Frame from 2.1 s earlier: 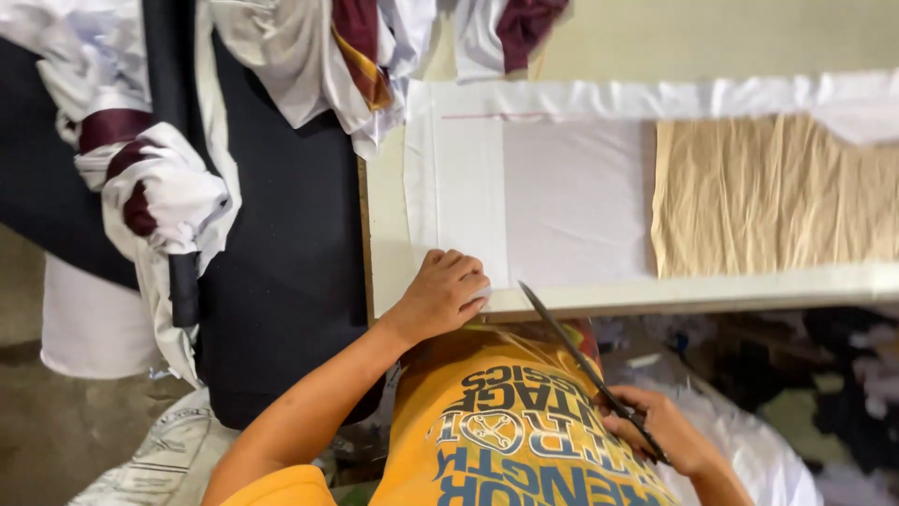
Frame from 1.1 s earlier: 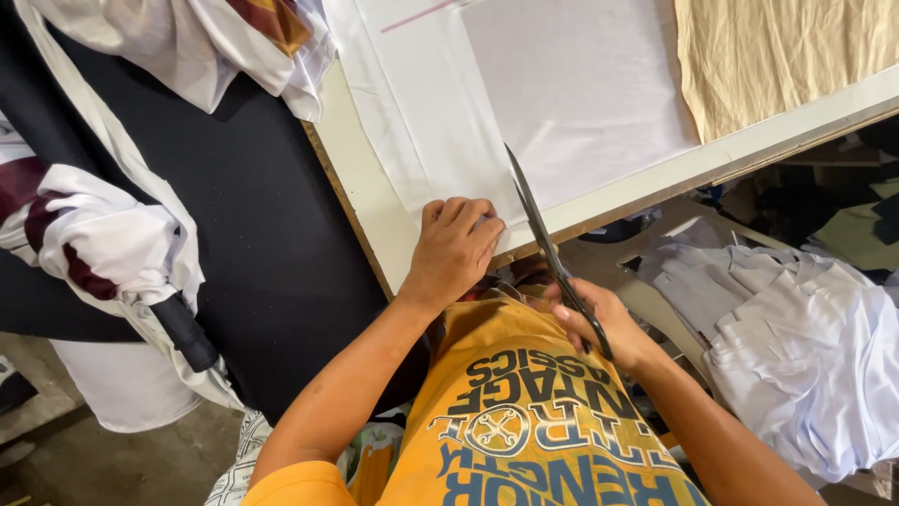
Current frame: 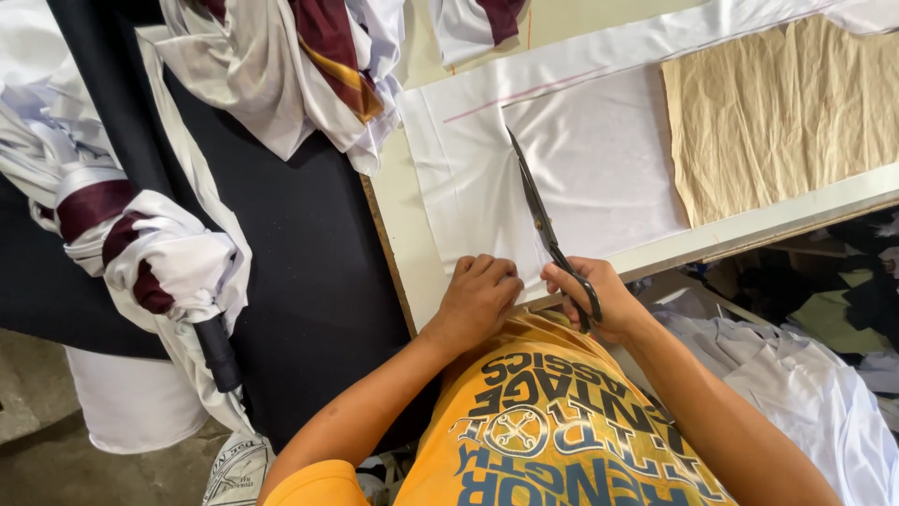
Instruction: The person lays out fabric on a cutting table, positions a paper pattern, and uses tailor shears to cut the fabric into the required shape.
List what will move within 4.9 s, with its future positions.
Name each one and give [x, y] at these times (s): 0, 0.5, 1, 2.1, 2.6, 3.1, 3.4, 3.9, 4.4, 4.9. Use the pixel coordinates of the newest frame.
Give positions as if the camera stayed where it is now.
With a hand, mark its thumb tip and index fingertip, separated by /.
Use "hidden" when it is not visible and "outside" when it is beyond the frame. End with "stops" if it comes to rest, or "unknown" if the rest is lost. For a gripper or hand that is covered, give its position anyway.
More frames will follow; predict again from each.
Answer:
black tailor shears: [546, 232] [542, 214] [535, 184] [816, 246] outside outside outside outside outside outside
long white fabric strip: [618, 53] [618, 53] [618, 53] outside outside outside outside outside outside outside
left hand: [515, 291]/[514, 291] [519, 298]/[518, 296] [523, 307]/[523, 304] outside outside [869, 19]/[887, 1] outside outside outside outside
right hand: [545, 262]/[549, 287] [541, 242]/[542, 268] [529, 212]/[538, 240] [814, 293]/[794, 283] outside outside outside outside outside outside

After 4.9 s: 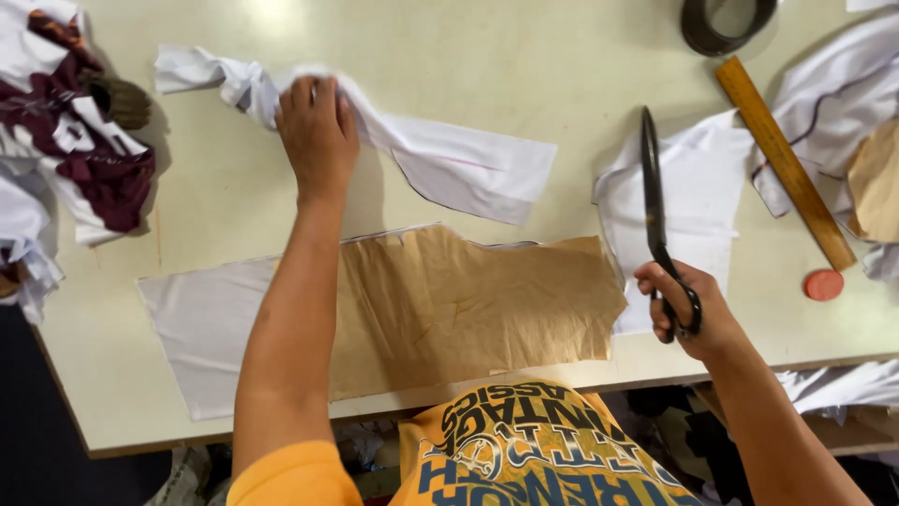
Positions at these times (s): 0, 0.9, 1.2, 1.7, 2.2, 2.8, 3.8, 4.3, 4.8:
black tailor shears: [656, 232] [500, 266] [482, 260] [434, 227] [464, 214] [759, 256] [716, 272] [688, 309] [688, 309]
long white fabric strip: [368, 124] [365, 130] [368, 136] [368, 139] [306, 97] [331, 87] [347, 92] [347, 92] [378, 94]
wide white fabric offcut: [688, 211] [688, 211] [688, 211] [688, 211] [688, 211] [688, 211] [113, 465] hidden hidden
left hand: [340, 101]/[334, 81] [429, 234]/[426, 232] [429, 239]/[428, 238] [437, 247]/[436, 248] [364, 254]/[365, 257] [506, 178]/[508, 154] outside/[102, 504] [111, 411]/[102, 397] [289, 321]/[271, 307]
right hand: [648, 262]/[637, 281] [526, 314]/[530, 306] [510, 303]/[517, 303] [467, 255]/[483, 265] [498, 263]/[507, 254] [725, 304]/[756, 299] [685, 325]/[728, 272] [453, 141]/[465, 94] [545, 116]/[545, 118]

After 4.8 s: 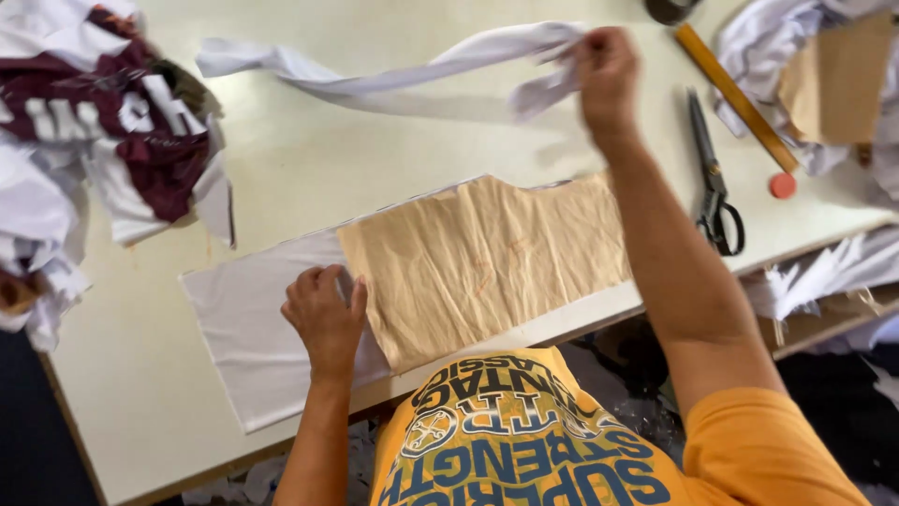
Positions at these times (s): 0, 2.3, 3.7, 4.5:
brown paper pattern: [489, 267] [489, 267] [699, 116] [750, 148]
large white fabric panel: [267, 337] outside [426, 25] [426, 25]
long white fabric strip: [414, 70] [620, 135] stops
maroon and white HUMSS printed fabric: [126, 119] [126, 119] [145, 152] [307, 259]
left hand: [360, 282]/[340, 271] [335, 77]/[333, 75] [325, 219]/[323, 216] [496, 331]/[495, 319]
right hand: [582, 47]/[584, 47] outside [667, 120]/[672, 117] [513, 285]/[507, 258]

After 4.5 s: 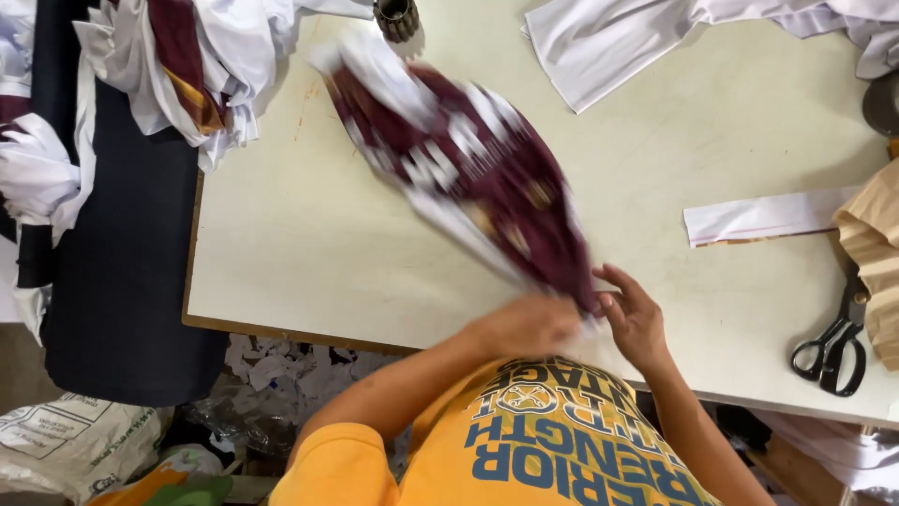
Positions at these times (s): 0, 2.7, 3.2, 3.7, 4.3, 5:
long white fabric strip: [766, 218] [766, 218] [766, 218] [766, 218] [820, 272] outside
maroon and white HUMSS printed fabric: [464, 169] [303, 26] [400, 181] [457, 273] [575, 313] [584, 287]
left hand: [573, 324]/[574, 315] [55, 100]/outside unknown

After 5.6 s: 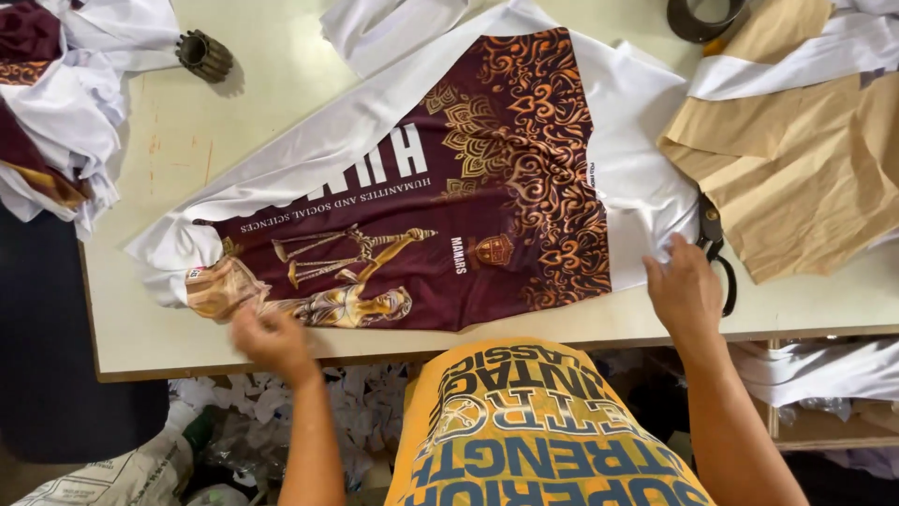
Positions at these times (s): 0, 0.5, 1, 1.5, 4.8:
large white fabric panel: [386, 25] [386, 25] outside outside hidden
maroon and white HUMSS printed fabric: [414, 204] [399, 216] [410, 218] [410, 220] [337, 205]
left hand: [268, 318]/[258, 305] [210, 321]/[214, 320] [246, 331]/[234, 319] [248, 325]/[226, 318] [126, 368]/[123, 369]
right hand: [644, 259]/[671, 245] [651, 282]/[687, 265] [367, 75]/[364, 44] [384, 19]/outside [699, 282]/[694, 289]

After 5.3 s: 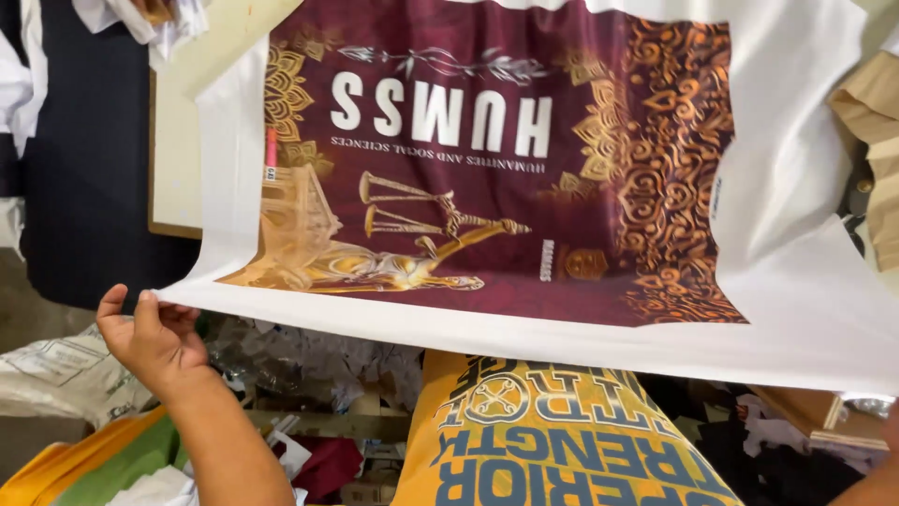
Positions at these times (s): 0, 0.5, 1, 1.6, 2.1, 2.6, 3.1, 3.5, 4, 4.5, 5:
maroon and white HUMSS printed fabric: [485, 176] [505, 160] [485, 161] [478, 143] [486, 150] [487, 147] [483, 147] [468, 133] [490, 154] [494, 152] [472, 180]
left hand: [146, 294]/[123, 290] [234, 143]/[245, 121] [242, 107]/[219, 94] [224, 60]/[209, 35] [262, 48]/[267, 38] [276, 24]/[274, 23] [269, 29]/[270, 37] [276, 48]/[255, 9] [268, 177]/[261, 172] [248, 162]/[254, 158] [158, 358]/[161, 354]

